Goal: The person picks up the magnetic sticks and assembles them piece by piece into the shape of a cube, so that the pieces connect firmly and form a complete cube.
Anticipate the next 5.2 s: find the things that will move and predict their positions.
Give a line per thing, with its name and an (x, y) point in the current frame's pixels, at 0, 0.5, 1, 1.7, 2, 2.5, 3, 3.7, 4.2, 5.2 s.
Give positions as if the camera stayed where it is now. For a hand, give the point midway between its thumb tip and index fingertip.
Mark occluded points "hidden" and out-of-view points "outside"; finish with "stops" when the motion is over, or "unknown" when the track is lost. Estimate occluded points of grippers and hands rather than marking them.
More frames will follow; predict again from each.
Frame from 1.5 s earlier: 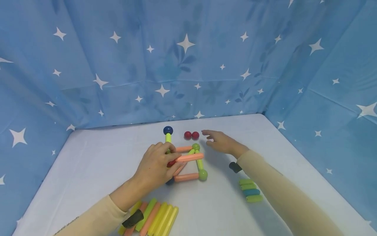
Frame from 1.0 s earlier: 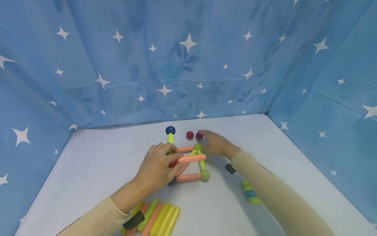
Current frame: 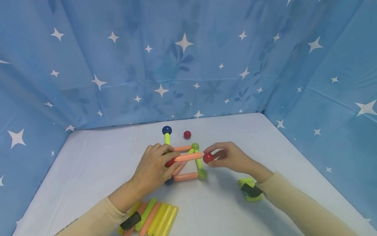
long yellow magnetic stick: (170, 221) (170, 221) (170, 221) (170, 233) (188, 202) (207, 168) (205, 165) stops
short lime green magnetic stick: (246, 181) (246, 181) (246, 181) (246, 181) (246, 181) (246, 181) (246, 181) (246, 181) (246, 181) (224, 184)
right hand: (208, 160) (208, 155) (187, 206) outside (190, 206) (208, 168) (206, 165) (208, 166) (240, 174) (223, 187)

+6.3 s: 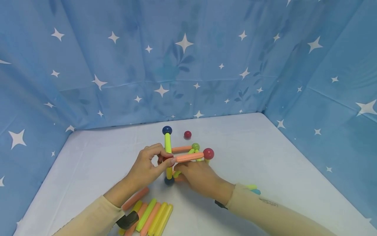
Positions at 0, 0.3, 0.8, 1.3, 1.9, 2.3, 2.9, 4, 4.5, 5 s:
long yellow magnetic stick: (165, 220) (165, 220) (165, 220) (165, 227) (186, 204) (189, 203) (191, 196) (195, 168) (195, 164) (195, 163)
right hand: (181, 177) (180, 176) (182, 187) (176, 220) (194, 204) (194, 204) (192, 186) (191, 175) (189, 170) (188, 171)

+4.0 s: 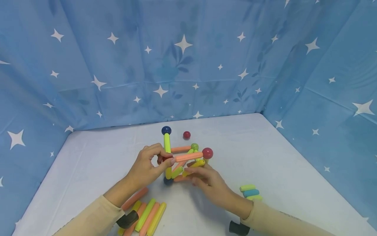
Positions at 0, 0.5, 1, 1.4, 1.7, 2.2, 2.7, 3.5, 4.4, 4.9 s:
red magnetic ball: (207, 153) (207, 153) (207, 153) (207, 153) (207, 153) (207, 151) (205, 151) (205, 151) (189, 168) (174, 163)
long yellow magnetic stick: (204, 163) (204, 163) (204, 163) (204, 163) (204, 163) (204, 163) (204, 163) (202, 163) (187, 180) (173, 174)
short lime green magnetic stick: (177, 172) (177, 172) (177, 172) (177, 172) (177, 172) (177, 172) (177, 172) (175, 173) (168, 164) hidden
long yellow magnetic stick: (194, 168) (194, 163) (194, 163) (194, 163) (199, 159) (202, 159) (190, 162) (190, 163) (178, 166) hidden
left hand: (176, 162) (176, 162) (176, 162) (179, 159) (202, 149) (209, 150) (196, 146) (173, 161) (164, 143) (166, 133)
right hand: (190, 175) (188, 170) (187, 171) (191, 170) (189, 169) (190, 168) (190, 183) (201, 170) (211, 166) (209, 180)

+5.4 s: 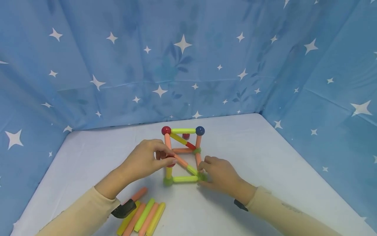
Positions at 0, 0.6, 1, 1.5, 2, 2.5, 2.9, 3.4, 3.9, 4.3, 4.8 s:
red magnetic ball: (186, 136) (186, 136) (186, 136) (186, 136) (186, 136) (186, 136) (186, 136) (186, 136) (186, 136) (191, 136) (203, 141)
long yellow magnetic stick: (156, 219) (155, 223) (167, 228) (188, 177) (187, 160) stops
right hand: (202, 180) (170, 217) (179, 223) (195, 180) (195, 163) (195, 161) (208, 139) (207, 136) unknown

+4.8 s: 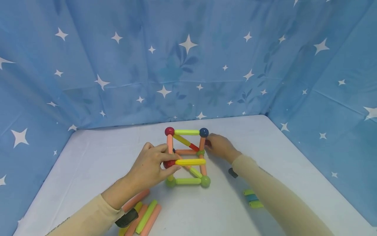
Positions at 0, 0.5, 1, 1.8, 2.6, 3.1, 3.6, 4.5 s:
red magnetic ball: (207, 143) (220, 158) (218, 183) (211, 163) stops
long orange magnetic stick: (151, 220) (151, 220) (151, 220) (151, 220) (151, 220) (151, 220) (158, 228) (199, 187)
right hand: (208, 145) (219, 166) (218, 184) (213, 162) (201, 211) (170, 223) (168, 230) (198, 193)

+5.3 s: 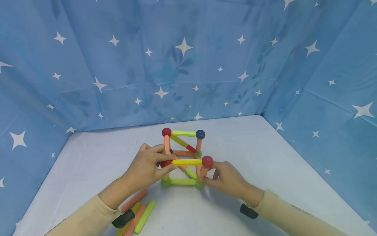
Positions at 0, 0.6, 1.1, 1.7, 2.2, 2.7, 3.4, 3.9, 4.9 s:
short lime green magnetic stick: (244, 191) (244, 191) (244, 191) (244, 191) (244, 191) (244, 191) (244, 190) (244, 190) (169, 186)
left hand: (180, 165) (177, 163) (172, 163) stops
right hand: (204, 179) (204, 165) (205, 161) (190, 222) (180, 226) (178, 222) (243, 190) (247, 191) (179, 187)

